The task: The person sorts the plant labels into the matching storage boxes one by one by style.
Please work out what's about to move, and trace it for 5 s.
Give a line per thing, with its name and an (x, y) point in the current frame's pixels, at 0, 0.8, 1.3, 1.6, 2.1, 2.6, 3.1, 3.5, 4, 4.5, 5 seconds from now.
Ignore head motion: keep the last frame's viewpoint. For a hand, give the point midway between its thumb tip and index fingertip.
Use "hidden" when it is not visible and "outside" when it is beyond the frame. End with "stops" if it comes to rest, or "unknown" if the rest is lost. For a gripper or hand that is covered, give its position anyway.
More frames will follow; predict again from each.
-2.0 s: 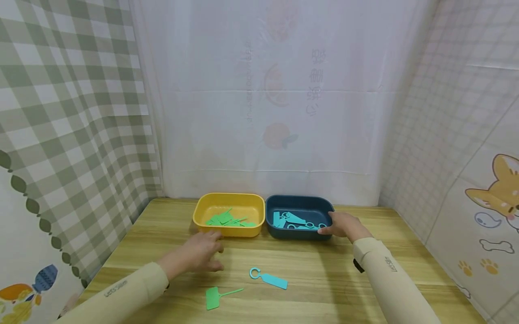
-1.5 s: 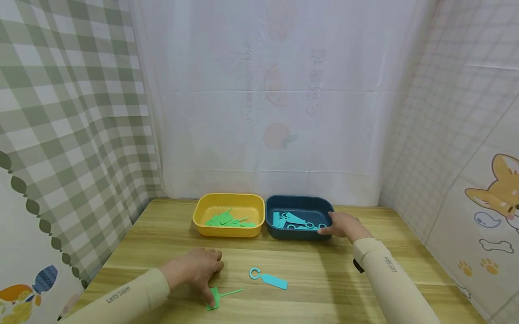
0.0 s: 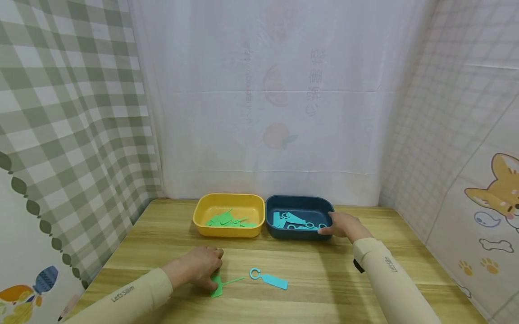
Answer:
green T-shaped plant label: (218, 286) (219, 280) (219, 278) (219, 278) (221, 257) (222, 233) (221, 217) (217, 219) hidden hidden hidden
left hand: (217, 284) (220, 286) (221, 283) (223, 276) (225, 257) (225, 234) (223, 214) (220, 216) (222, 215) (217, 217) (212, 219)

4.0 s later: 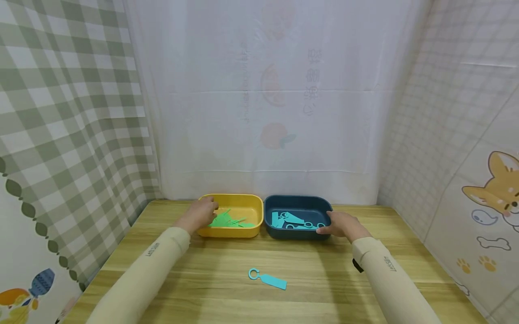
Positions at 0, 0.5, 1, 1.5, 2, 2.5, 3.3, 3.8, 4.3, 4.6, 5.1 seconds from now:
turquoise plant tag with ring: (268, 280) (268, 280) (268, 280) (268, 280) (268, 280) (268, 280) (268, 280) (266, 279) (276, 280) (277, 278) (275, 265)
left hand: (220, 216) (216, 218) (210, 219) (208, 225) (207, 228) stops

